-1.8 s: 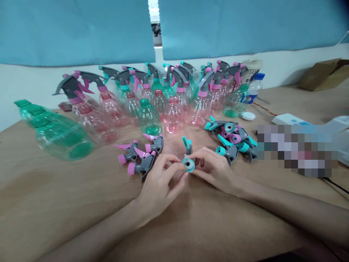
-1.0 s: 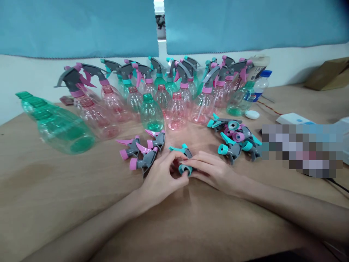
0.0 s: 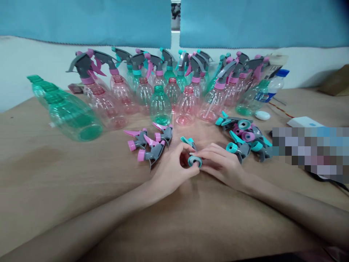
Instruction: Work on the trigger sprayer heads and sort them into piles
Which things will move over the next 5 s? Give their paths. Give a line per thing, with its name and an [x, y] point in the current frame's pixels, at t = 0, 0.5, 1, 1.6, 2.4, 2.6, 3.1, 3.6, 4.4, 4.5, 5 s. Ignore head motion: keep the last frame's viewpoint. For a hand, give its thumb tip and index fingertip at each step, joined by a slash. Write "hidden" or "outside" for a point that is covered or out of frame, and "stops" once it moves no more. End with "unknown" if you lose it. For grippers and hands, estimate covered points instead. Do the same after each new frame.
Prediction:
teal and grey trigger sprayer head: [194, 158] [192, 156] [196, 156] [194, 161] [196, 155] [198, 150] [196, 153] [197, 146] [240, 148] stops
pink and grey trigger sprayer head: [152, 154] [152, 154] [152, 154] [152, 154] [152, 154] [152, 154] [152, 154] [152, 154] [150, 155] [151, 154] [174, 171]
left hand: [196, 164]/[196, 156] [193, 159]/[194, 155] [194, 157]/[194, 153] [191, 163]/[195, 157] [194, 154]/[200, 150] [197, 161]/[200, 155] [197, 166]/[199, 160] [195, 162]/[197, 149] [144, 166]/[145, 151] [145, 164]/[146, 150] [172, 177]/[181, 169]
right hand: [200, 167]/[192, 157] [198, 166]/[191, 156] [201, 162]/[194, 150] [199, 166]/[189, 159] [199, 160]/[195, 152] [201, 158]/[196, 147] [200, 160]/[194, 150] [202, 154]/[199, 144] [185, 168]/[186, 166] [177, 176]/[176, 174] [189, 184]/[185, 162]

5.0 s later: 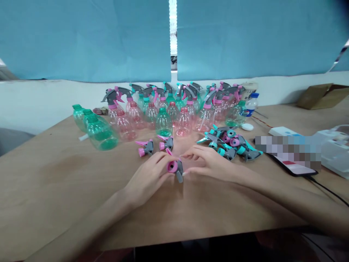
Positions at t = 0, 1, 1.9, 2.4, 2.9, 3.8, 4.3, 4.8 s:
pink and grey trigger sprayer head: [175, 167] [197, 155] [197, 156] [200, 155] stops
left hand: [173, 169]/[180, 163] [191, 158]/[198, 155] [190, 161]/[199, 157] [193, 165]/[200, 160] [195, 166]/[201, 154] [194, 163]/[198, 163] stops
right hand: [185, 173]/[183, 160] [199, 162]/[195, 153] [200, 162]/[197, 152] [201, 160]/[199, 153] [202, 159]/[198, 151] [199, 161]/[196, 156] stops

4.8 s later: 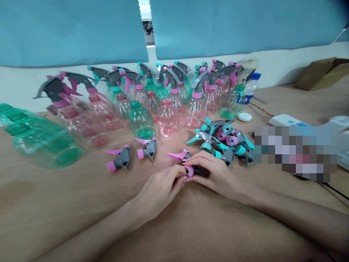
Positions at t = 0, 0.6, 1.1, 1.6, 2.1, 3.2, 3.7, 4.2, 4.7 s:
pink and grey trigger sprayer head: [190, 167] [190, 167] [190, 168] [190, 168] [190, 164] [190, 165] [188, 170] [186, 179] [188, 172]
left hand: [183, 178]/[185, 178] [183, 179]/[191, 170] [182, 175]/[187, 173] [184, 174]/[186, 177] [182, 175]/[187, 178] [181, 173]/[185, 169] [174, 173]/[185, 173] [182, 173]/[182, 176] [191, 185]/[191, 179]
right hand: [188, 177]/[185, 168] [189, 175]/[186, 164] [188, 178]/[185, 166] [187, 180]/[185, 168] [189, 171]/[187, 164] [189, 174]/[186, 166] [188, 179]/[184, 165] [186, 188]/[182, 172] [189, 180]/[183, 166]

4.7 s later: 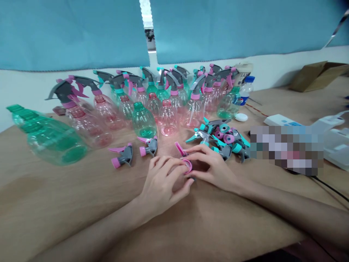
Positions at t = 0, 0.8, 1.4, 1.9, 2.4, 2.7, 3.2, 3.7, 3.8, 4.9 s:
pink and grey trigger sprayer head: [187, 164] [189, 164] [189, 164] [193, 158] [215, 140] [226, 131] [227, 136] stops
pink and grey trigger sprayer head: [124, 156] [124, 156] [124, 156] [124, 156] [124, 156] [124, 156] [125, 157] [138, 161] [141, 163] [185, 175]
pink and grey trigger sprayer head: [150, 147] [150, 147] [150, 147] [150, 147] [150, 147] [150, 147] [150, 147] [151, 154] [152, 157] [183, 160]
left hand: [189, 178]/[190, 172] [187, 174]/[190, 171] [186, 180]/[192, 173] [175, 172]/[181, 171] [177, 175]/[179, 176] [159, 175]/[162, 175] [126, 163]/[120, 156] [133, 172]/[134, 162] [136, 174]/[137, 163] [178, 185]/[177, 166]
right hand: [188, 173]/[183, 161] [189, 170]/[184, 159] [188, 174]/[184, 162] [194, 172]/[192, 159] unknown

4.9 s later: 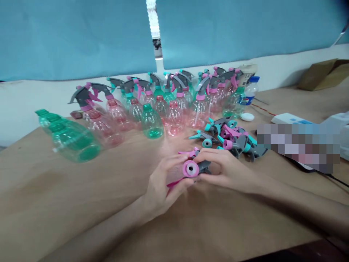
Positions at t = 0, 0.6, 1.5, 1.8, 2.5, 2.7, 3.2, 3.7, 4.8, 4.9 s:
pink and grey trigger sprayer head: [193, 170] [209, 137] [201, 159] [196, 159] [196, 163] [196, 163] [196, 162] [196, 164] [198, 160] [198, 161]
pink and grey trigger sprayer head: [191, 154] [199, 161] [172, 144] stops
left hand: [187, 177]/[186, 159] [201, 173]/[197, 150] [194, 166]/[195, 160] [192, 165]/[192, 158] [190, 168]/[200, 164] [187, 168]/[201, 164] [191, 167]/[197, 164] [191, 167]/[195, 167] [190, 164]/[189, 163] [189, 162]/[190, 156]
right hand: [196, 175]/[192, 167] [210, 136]/[208, 132] [198, 164]/[196, 155] [195, 167]/[189, 154] [198, 168]/[190, 163] [199, 167]/[193, 163] [198, 167]/[192, 165] [197, 168]/[191, 164] [201, 166]/[194, 158] [202, 166]/[195, 157]

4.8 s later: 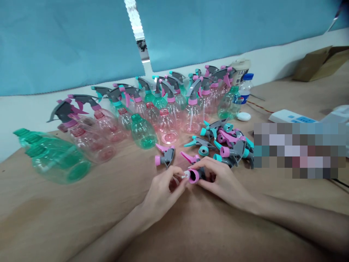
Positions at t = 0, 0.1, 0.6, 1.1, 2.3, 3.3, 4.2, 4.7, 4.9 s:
pink and grey trigger sprayer head: [195, 172] [195, 173] [193, 175] [192, 181] [193, 179] [193, 179] [193, 178] [200, 168] [209, 147]
left hand: [186, 179]/[185, 178] [185, 177]/[185, 170] [176, 176]/[183, 181] [184, 181]/[189, 177] [197, 203]/[195, 189] [188, 190]/[189, 182] [191, 191]/[192, 178] [168, 164]/[165, 152] [166, 161]/[160, 147]
right hand: [198, 179]/[190, 172] [199, 179]/[191, 171] [195, 182]/[190, 176] [191, 188]/[187, 179] [193, 187]/[188, 177] [193, 186]/[190, 177] [192, 186]/[189, 177] [197, 172]/[194, 162] [205, 153]/[202, 140]

